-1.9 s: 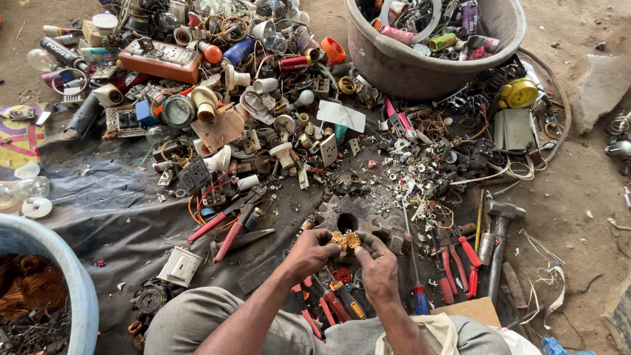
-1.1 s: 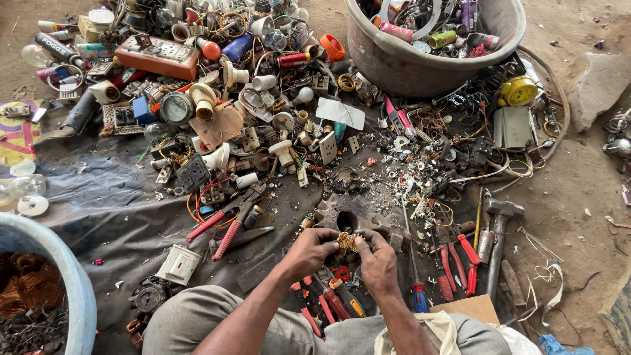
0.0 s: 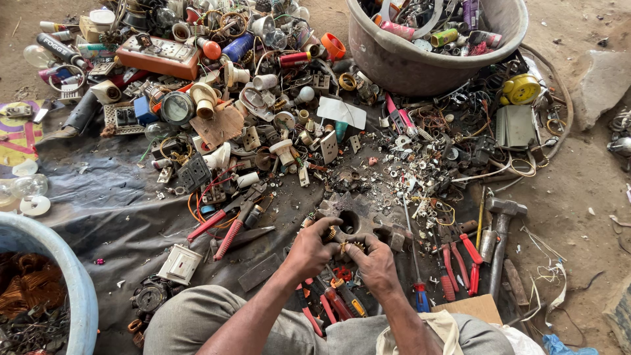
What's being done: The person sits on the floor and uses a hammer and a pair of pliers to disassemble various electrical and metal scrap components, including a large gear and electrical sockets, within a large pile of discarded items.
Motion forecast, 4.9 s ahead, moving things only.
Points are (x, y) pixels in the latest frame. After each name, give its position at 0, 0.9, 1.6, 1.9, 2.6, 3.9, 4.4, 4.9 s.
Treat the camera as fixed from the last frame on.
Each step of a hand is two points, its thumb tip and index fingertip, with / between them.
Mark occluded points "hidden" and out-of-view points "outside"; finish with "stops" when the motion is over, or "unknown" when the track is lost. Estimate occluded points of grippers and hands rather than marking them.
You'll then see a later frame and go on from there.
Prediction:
small steel hammer with metal handle: (396, 240) (396, 240) (396, 240) (396, 240) (396, 240) (361, 235) (346, 242) (352, 240)
small copper-wound motor armature: (341, 244) (357, 248) (342, 235) (339, 232) (337, 231) (329, 235) stops
left hand: (337, 248)/(339, 223) (335, 252)/(337, 250) (326, 239)/(324, 235) (322, 242)/(322, 240) stops
right hand: (349, 246)/(346, 243) (351, 244)/(349, 242) (353, 237)/(353, 228) (359, 249)/(357, 246) (300, 315)/(305, 299) (361, 268)/(371, 252) (348, 266)/(354, 245) (357, 267)/(370, 246)

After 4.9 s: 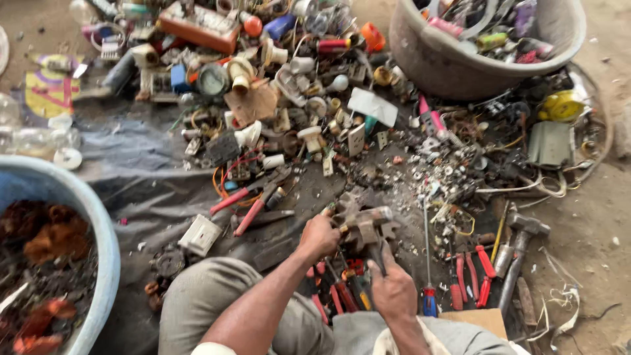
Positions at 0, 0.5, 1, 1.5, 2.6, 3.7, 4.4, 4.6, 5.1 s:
small steel hammer with metal handle: (369, 235) (372, 234) (375, 234) (383, 234) (394, 242) stops
small copper-wound motor armature: (343, 229) (343, 230) (344, 231) (352, 227) (366, 247) (375, 252) (368, 258) (368, 259) (375, 250)
left hand: (336, 232)/(337, 229) (335, 233)/(333, 222) (342, 232)/(336, 224) (334, 233)/(334, 224) (353, 245)/(352, 250) (364, 248)/(362, 257) (361, 251)/(361, 251) stops
right hand: (371, 262)/(386, 243) (375, 263)/(388, 245) (376, 268)/(392, 249) (380, 267)/(399, 247) (382, 257)/(390, 251) (367, 254)/(363, 248) (372, 257)/(368, 252) (374, 261)/(369, 254) (368, 250)/(365, 245)

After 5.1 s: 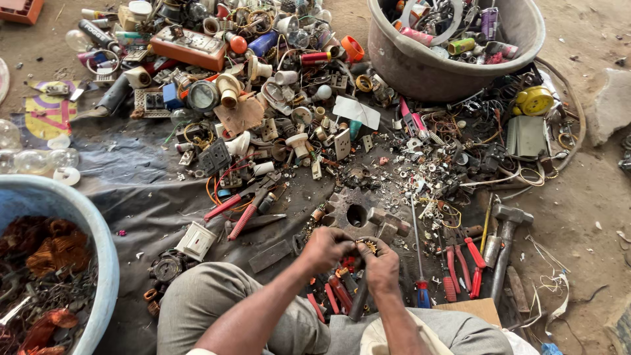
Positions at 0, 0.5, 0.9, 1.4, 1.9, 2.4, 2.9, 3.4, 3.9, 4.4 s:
small copper-wound motor armature: (367, 246) (369, 248) (368, 246) (369, 240) (364, 248) (338, 258) (342, 268) (357, 277) (362, 245) (298, 193)
left hand: (351, 245)/(352, 246) (343, 240)/(344, 239) (333, 232)/(336, 237) (332, 233)/(333, 240) (322, 237)/(320, 241) (326, 250)/(326, 256) (334, 265)/(336, 266) (325, 258)/(325, 259) (301, 244)/(303, 242) (293, 198)/(298, 199)
right hand: (360, 246)/(358, 242) (365, 244)/(362, 240) (380, 247)/(372, 241) (385, 235)/(376, 230) (381, 239)/(362, 236) (345, 261)/(342, 256) (352, 263)/(343, 262) (380, 258)/(354, 256) (365, 245)/(366, 231) (371, 157)/(367, 147)

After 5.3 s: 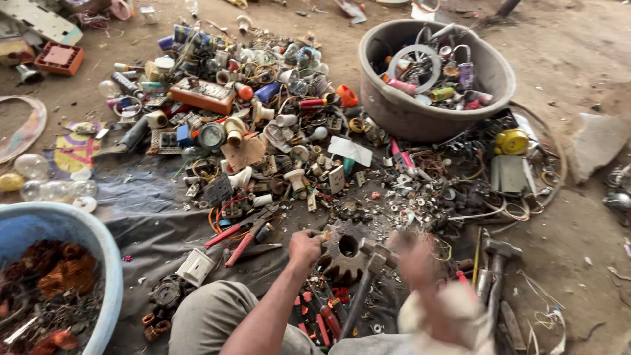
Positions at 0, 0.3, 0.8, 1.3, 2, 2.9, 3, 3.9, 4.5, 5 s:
small steel hammer with metal handle: (373, 266) (375, 266) (376, 235) (352, 231) (354, 234) (362, 234) (354, 237) (371, 228) (367, 235) (345, 242)
right hand: (408, 231)/(429, 226) (355, 277)/(362, 281) (371, 261)/(368, 269) (356, 264)/(359, 256) (358, 261)/(356, 261) (359, 267)/(363, 259) (353, 267)/(357, 266) (369, 260)/(365, 261) (362, 265)/(361, 259) (352, 271)/(358, 268)

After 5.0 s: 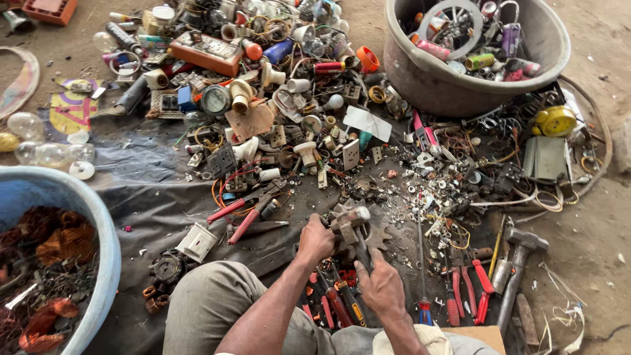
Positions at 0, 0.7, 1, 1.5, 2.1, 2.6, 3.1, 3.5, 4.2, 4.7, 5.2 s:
small steel hammer with metal handle: (353, 233) (363, 223) (358, 226) (360, 225) (384, 245) (368, 245) (364, 236) stops
small copper-wound motor armature: (339, 224) (338, 222) (335, 227) (333, 226) (339, 226) (347, 229) (372, 253) (373, 262) (375, 278) (376, 280) (403, 278)
left hand: (330, 234)/(322, 226) (326, 233)/(327, 230) (326, 234)/(327, 229) (327, 235)/(328, 234) (330, 218)/(322, 223) (349, 230)/(346, 223) (369, 253)/(367, 257) (344, 212)/(347, 220) (349, 230)/(366, 236) (261, 198)/(271, 202) (211, 197)/(224, 195)
right hand: (358, 262)/(365, 258) (362, 251)/(373, 231) (360, 254)/(368, 237) (359, 254)/(365, 242) (377, 258)/(374, 256) (367, 263)/(387, 247) (379, 246)/(373, 244) (432, 201)/(430, 199) (402, 255)/(376, 249) (388, 266)/(359, 268) (409, 282)/(395, 289)

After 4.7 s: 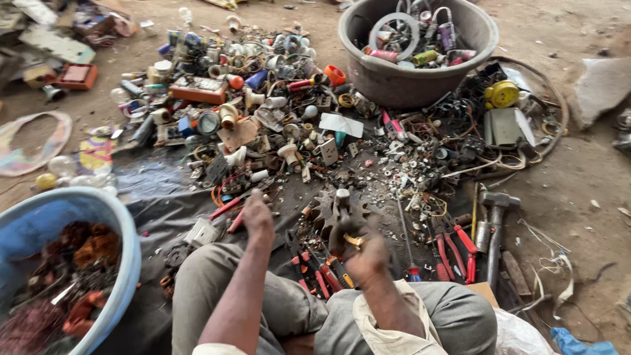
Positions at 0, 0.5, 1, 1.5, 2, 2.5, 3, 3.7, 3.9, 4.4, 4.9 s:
small steel hammer with metal handle: (343, 210) (343, 210) (343, 210) (343, 210) (348, 212) (374, 199) (358, 201) (350, 214) (342, 219) (351, 218) (360, 212)
small copper-wound motor armature: (353, 241) (365, 226) hidden hidden hidden hidden hidden hidden hidden hidden hidden
small grey cylindrical motor: hidden hidden hidden hidden (296, 179) (318, 203) (322, 206) (316, 192) (312, 192) (314, 193) (317, 208)
left hand: (252, 191)/(263, 195) (212, 195)/(223, 194) (286, 215)/(281, 213) (283, 164)/(275, 161) (297, 173)/(295, 175) (320, 205)/(322, 200) (324, 205)/(325, 202) (308, 189)/(317, 184) (305, 185)/(314, 183) (304, 185)/(316, 187) (308, 196)/(320, 201)
right hand: (361, 227)/(337, 233) (369, 228)/(361, 238) (365, 222)/(379, 203) (349, 230)/(358, 213) (343, 244)/(357, 221) (359, 230)/(368, 214) (347, 229)/(353, 218) (340, 234)/(348, 226) (335, 237)/(339, 234) (341, 235)/(347, 230) (348, 230)/(351, 227)

